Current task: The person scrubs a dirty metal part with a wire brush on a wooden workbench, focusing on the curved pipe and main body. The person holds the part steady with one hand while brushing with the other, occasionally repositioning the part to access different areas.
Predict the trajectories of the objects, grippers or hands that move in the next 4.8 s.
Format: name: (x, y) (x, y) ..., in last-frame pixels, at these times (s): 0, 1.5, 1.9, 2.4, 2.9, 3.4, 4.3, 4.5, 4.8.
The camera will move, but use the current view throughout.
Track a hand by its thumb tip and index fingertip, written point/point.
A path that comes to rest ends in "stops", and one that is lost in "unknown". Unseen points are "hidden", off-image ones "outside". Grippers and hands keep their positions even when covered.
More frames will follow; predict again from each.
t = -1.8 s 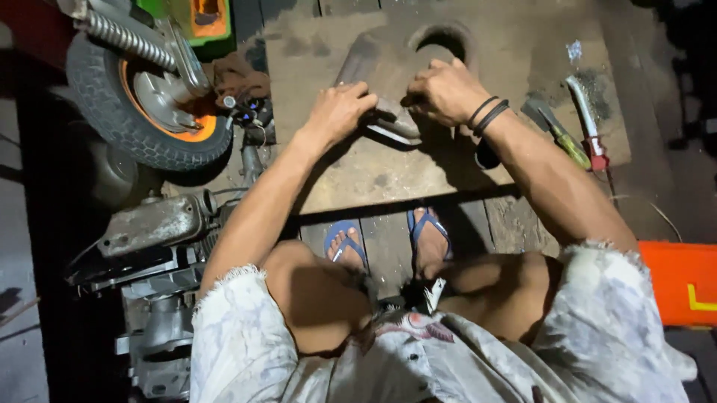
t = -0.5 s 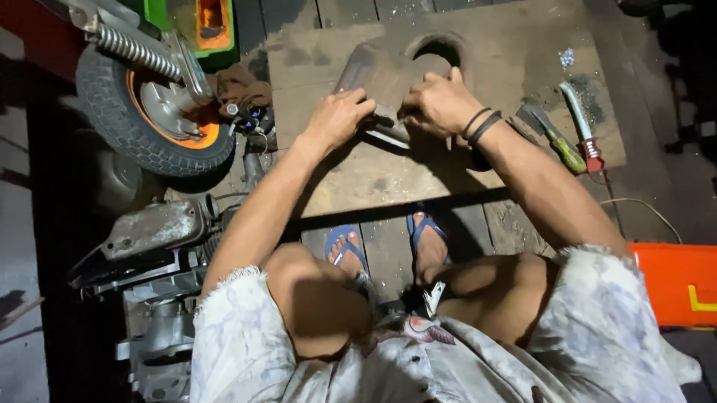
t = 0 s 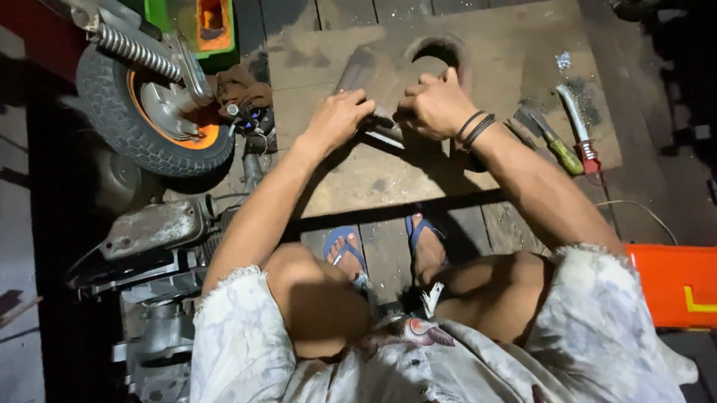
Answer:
right hand: (414, 125)/(407, 114) (425, 113)/(437, 114) (423, 103)/(420, 102) (416, 131)/(411, 114) (425, 114)/(423, 104) (421, 101)/(417, 104) (415, 124)/(411, 115) (417, 104)/(411, 104) (423, 112)/(425, 104)

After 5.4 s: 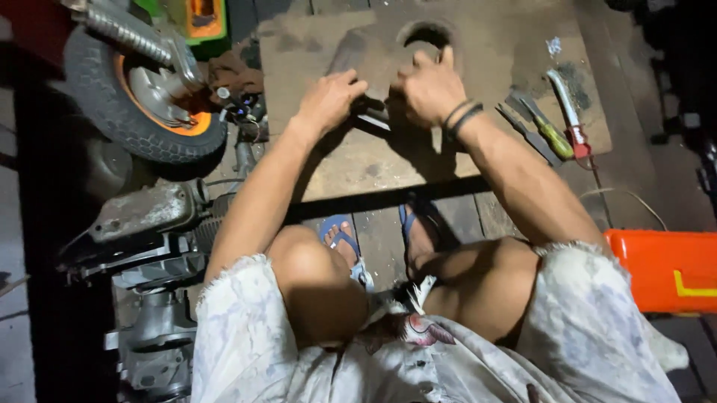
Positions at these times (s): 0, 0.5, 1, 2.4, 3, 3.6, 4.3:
small piece of sandpaper: hidden hidden hidden hidden (424, 78) (393, 96) (403, 85)
left hand: (341, 96)/(358, 91) (342, 96)/(357, 94) (347, 92)/(356, 91) (349, 95)/(356, 91) (364, 97)/(371, 93) (354, 91)/(364, 87) (356, 90)/(364, 86)
right hand: (410, 106)/(404, 95) (404, 84)/(402, 85) (404, 86)/(401, 86) (412, 65)/(406, 64) (429, 80)/(433, 69) (393, 96)/(408, 89) (421, 84)/(418, 65)

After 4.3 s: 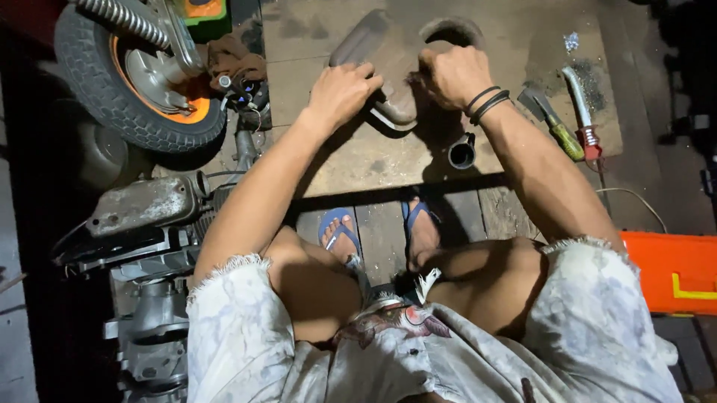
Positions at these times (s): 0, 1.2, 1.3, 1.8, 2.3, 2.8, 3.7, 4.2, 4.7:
small piece of sandpaper: (413, 79) (397, 94) (395, 95) (406, 96) (417, 98) (415, 97) (421, 84) (420, 84) (414, 94)
right hand: (433, 80)/(430, 59) (433, 66)/(429, 64) (406, 90)/(410, 79) (411, 79)/(423, 74) (432, 94)/(434, 88) (421, 99)/(433, 92) (420, 90)/(430, 79) (418, 88)/(437, 83) (411, 100)/(424, 88)

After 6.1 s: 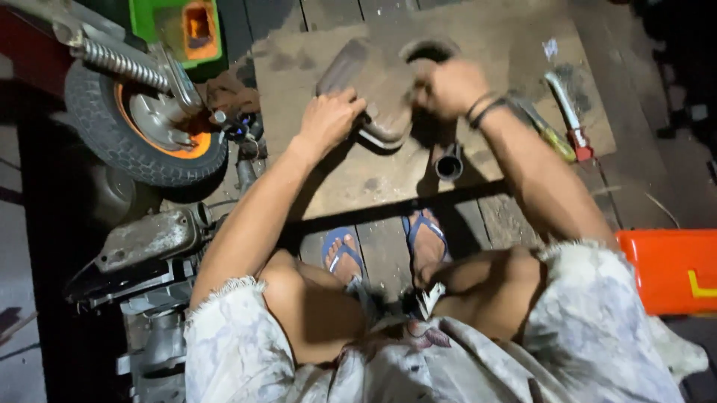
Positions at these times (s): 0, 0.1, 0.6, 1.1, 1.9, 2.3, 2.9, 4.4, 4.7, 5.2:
small piece of sandpaper: (411, 101) (412, 101) (400, 112) (416, 81) (397, 105) (404, 88) hidden (414, 69) (412, 102) (448, 74)
right hand: (412, 95)/(421, 89) (410, 103)/(416, 96) (397, 111)/(405, 103) (411, 79)/(426, 77) (399, 103)/(411, 97) (403, 90)/(420, 93) (406, 81)/(413, 87) (415, 66)/(418, 53) (417, 104)/(417, 93) (449, 73)/(457, 65)

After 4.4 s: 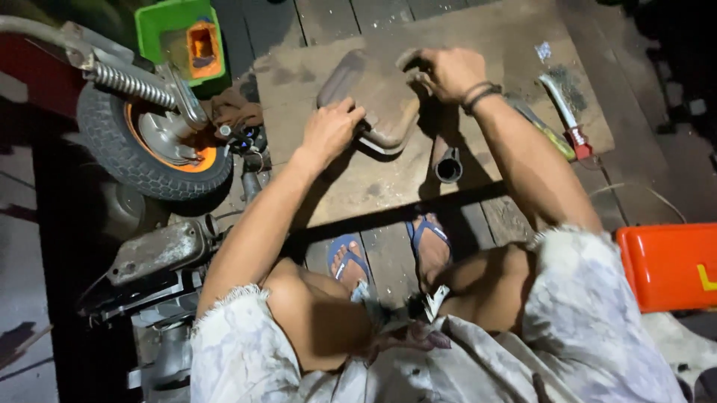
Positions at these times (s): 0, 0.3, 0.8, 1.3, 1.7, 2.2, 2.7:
small piece of sandpaper: (412, 76) (411, 108) (446, 79) (496, 90) (463, 114) (423, 145) (433, 135)
left hand: (354, 120)/(356, 117) (348, 120)/(357, 113) (356, 118)/(356, 116) (352, 117)/(359, 117) (393, 130)/(380, 126) (405, 125)/(395, 121) (405, 129)/(394, 122)
right hand: (413, 73)/(415, 61) (417, 110)/(416, 100) (447, 79)/(454, 70) (494, 92)/(507, 91) (481, 83)/(482, 79) (429, 141)/(440, 138) (435, 132)/(445, 134)

